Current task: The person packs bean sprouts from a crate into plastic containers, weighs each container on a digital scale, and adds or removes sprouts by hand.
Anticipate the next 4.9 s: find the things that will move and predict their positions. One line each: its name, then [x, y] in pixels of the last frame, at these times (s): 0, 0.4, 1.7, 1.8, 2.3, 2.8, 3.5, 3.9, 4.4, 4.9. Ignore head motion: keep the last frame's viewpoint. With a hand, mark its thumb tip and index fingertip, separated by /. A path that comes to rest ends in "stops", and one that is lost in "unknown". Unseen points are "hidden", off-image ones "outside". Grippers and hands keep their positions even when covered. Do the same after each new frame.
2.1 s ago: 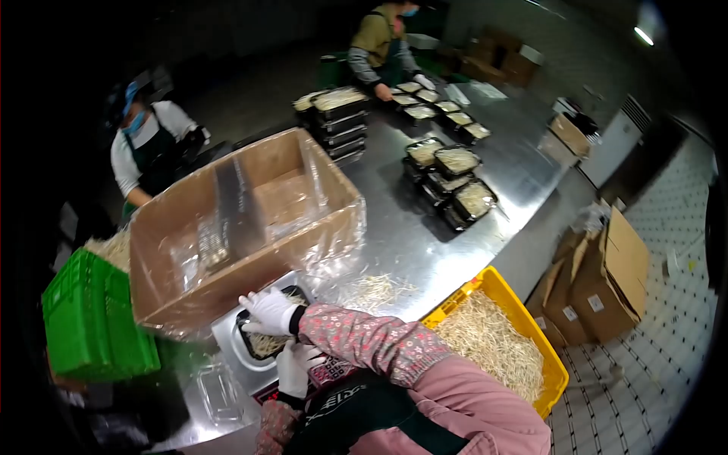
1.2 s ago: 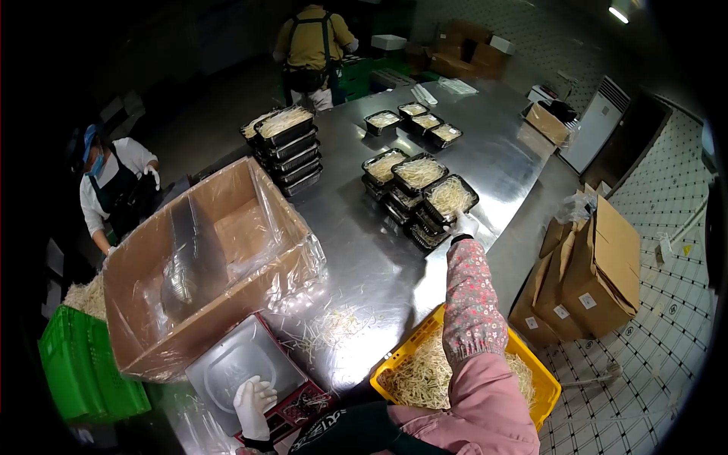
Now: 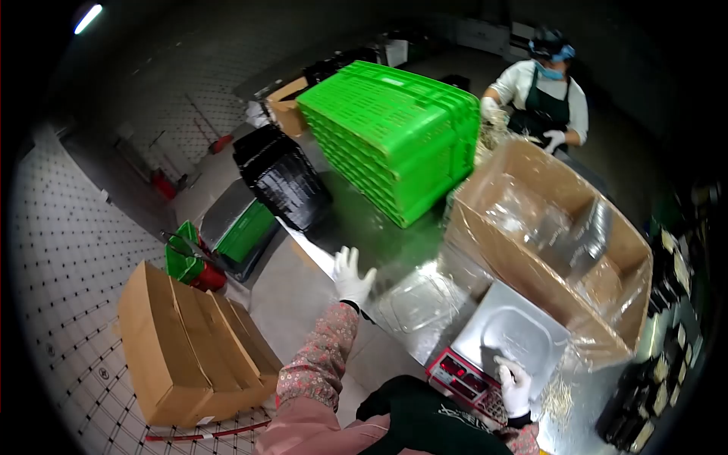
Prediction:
black plastic container: hidden hidden [369, 253] [386, 273] [572, 406] stops
small stack of empty black containers: hidden hidden [386, 280] [399, 295] hidden hidden hidden hidden hidden hidden
left hand: [375, 272]/[355, 250] [285, 190]/[262, 163] [369, 274]/[363, 274] [379, 265]/[370, 267] [556, 410]/[563, 411] outside outside outside outside outside
right hand: [501, 369]/[499, 361] [491, 357]/[488, 352] [484, 379]/[483, 369] [486, 386]/[485, 376] outside outside outside outside outside outside

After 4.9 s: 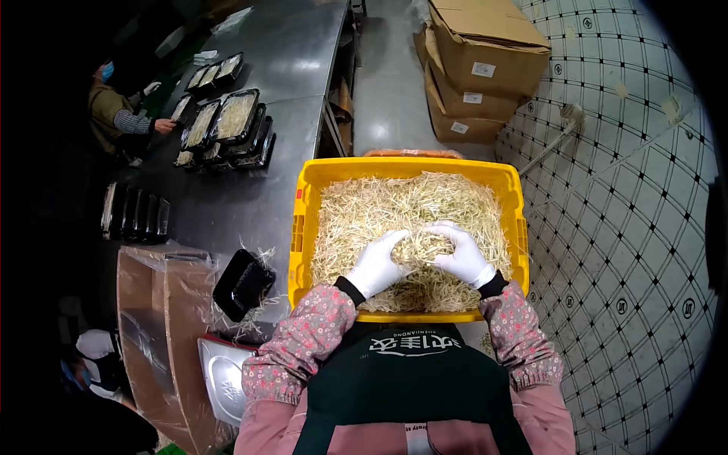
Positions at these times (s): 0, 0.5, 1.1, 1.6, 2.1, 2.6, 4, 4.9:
left hand: [412, 266]/[409, 233] [370, 236]/[361, 200] [347, 271]/[333, 240] [351, 287]/[349, 264] [254, 297]/[248, 285] [236, 316]/[247, 313] [277, 292]/[281, 282] [349, 280]/[354, 282]
right hand: [429, 258]/[422, 232] [387, 226]/[376, 197] [422, 247]/[434, 205] [361, 272]/[360, 235] [417, 183]/[410, 178] [376, 205]/[383, 192] [355, 228]/[363, 207] [364, 259]/[379, 253]

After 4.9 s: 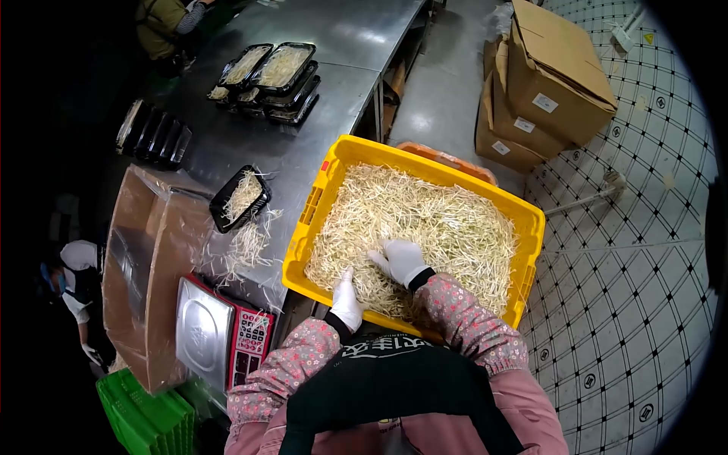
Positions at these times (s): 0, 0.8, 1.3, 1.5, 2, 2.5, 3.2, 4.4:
left hand: [348, 268]/[352, 270] [381, 251]/[374, 246] [364, 304]/[378, 250] [368, 290]/[379, 249] [372, 233]/[385, 203] [352, 273]/[366, 220] [362, 260]/[374, 226] [352, 252]/[363, 224]
right hand: [370, 253]/[386, 251] [383, 269]/[389, 244] [405, 310]/[393, 259] [402, 293]/[391, 254] [402, 242]/[400, 205] [419, 263]/[399, 217] [395, 225]/[396, 186] [398, 220]/[418, 186]

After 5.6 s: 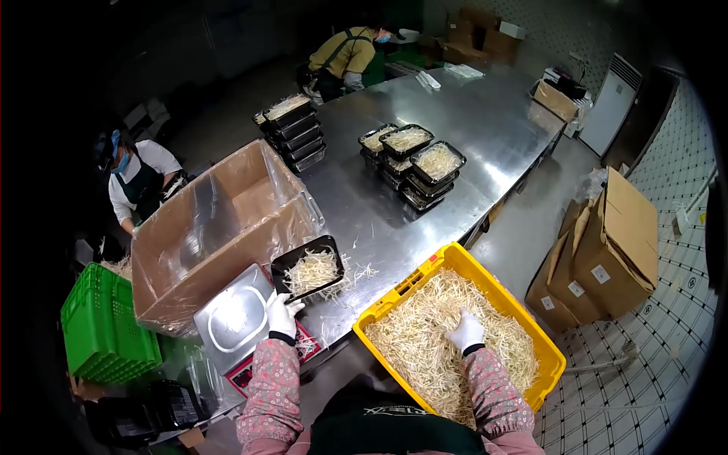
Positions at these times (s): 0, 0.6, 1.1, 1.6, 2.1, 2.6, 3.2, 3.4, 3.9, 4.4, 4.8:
black plastic container: [307, 270] [245, 305] stops
handful of bean sprouts: [452, 318] [347, 269] [281, 293] [236, 308] stops
left hand: [285, 296]/[285, 287] [210, 329]/[213, 323] [228, 313]/[215, 296] [226, 310]/[218, 295] [229, 307]/[222, 295] [183, 322]/[177, 310] [249, 308]/[231, 283] [230, 322]/[204, 292] [241, 307]/[231, 290] [159, 335]/[155, 324] [231, 344]/[220, 329]
right hand: [446, 334]/[462, 308] [354, 293]/[349, 253] [232, 323]/[221, 304] [242, 322]/[226, 294] [256, 283]/[259, 280] [324, 260]/[319, 254] [290, 259]/[285, 250] [304, 265]/[294, 246] [258, 294]/[263, 293] [309, 272]/[304, 257] [269, 361]/[246, 347]

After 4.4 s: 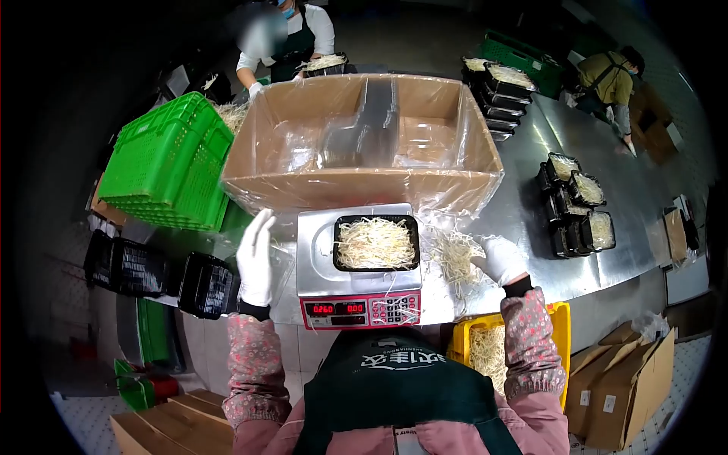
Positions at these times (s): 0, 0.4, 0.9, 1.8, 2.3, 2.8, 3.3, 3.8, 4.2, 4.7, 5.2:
clear plastic lid: hidden hidden hidden hidden [350, 140] [375, 153] [448, 224] [440, 234] [437, 236] [400, 231] [377, 241]
left hand: [264, 230]/[264, 212] [334, 272]/[331, 249] [316, 260]/[306, 238] [395, 266]/[381, 215] [260, 288]/[259, 278] [256, 238]/[230, 232] [242, 236]/[237, 218] [251, 241]/[236, 238] [242, 234]/[238, 229] [284, 259]/[283, 264] [340, 264]/[339, 248]
right hand: [474, 258]/[477, 240] [371, 315]/[356, 288] [386, 332]/[379, 323] [357, 177]/[360, 153] [352, 149]/[355, 143] [380, 181]/[375, 164] [444, 252]/[441, 240] [436, 270]/[432, 258] [440, 274]/[436, 261] [429, 229]/[414, 208] [420, 259]/[421, 235]

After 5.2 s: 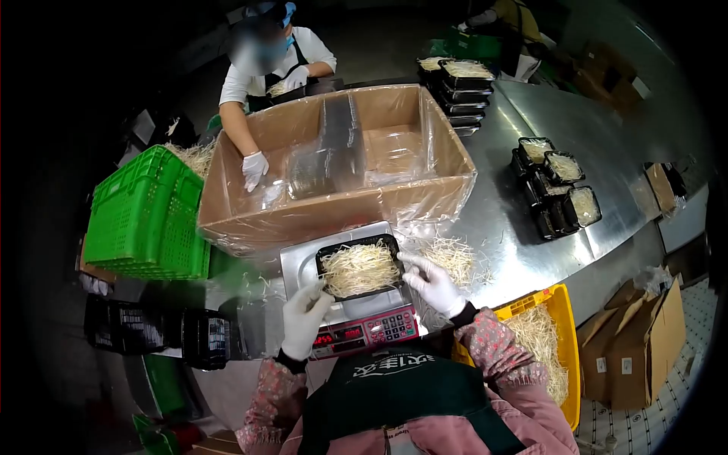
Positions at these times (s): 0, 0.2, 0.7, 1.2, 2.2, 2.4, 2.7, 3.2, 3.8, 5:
black plastic container: [359, 268] [359, 268] [362, 271] [363, 273] [353, 271] [346, 279] [383, 284] [580, 204] [547, 127] [555, 139]
clear plastic lid: [359, 268] [358, 263] [362, 267] [363, 272] [353, 269] [346, 278] [384, 283] [582, 202] [547, 126] [555, 139]
handful of bean sprouts: [359, 268] [359, 268] [362, 271] [363, 273] [343, 280] [346, 279] [383, 284] [580, 204] [547, 127] [555, 139]
left hand: [328, 298]/[323, 282] [314, 253]/[309, 241] [323, 259]/[326, 257] [330, 297]/[330, 297] [354, 295]/[356, 297] [326, 291]/[327, 298] [356, 289]/[357, 300] [398, 288]/[402, 287] [378, 287]/[379, 286] [384, 285]/[386, 284]
right hand: [405, 278]/[401, 254] [385, 241]/[389, 227] [385, 237]/[386, 236] [401, 281]/[408, 279] [320, 255]/[327, 234] [361, 274]/[365, 255] [410, 292]/[405, 284] [586, 228]/[583, 228] [545, 138]/[550, 142] [580, 179]/[586, 175]

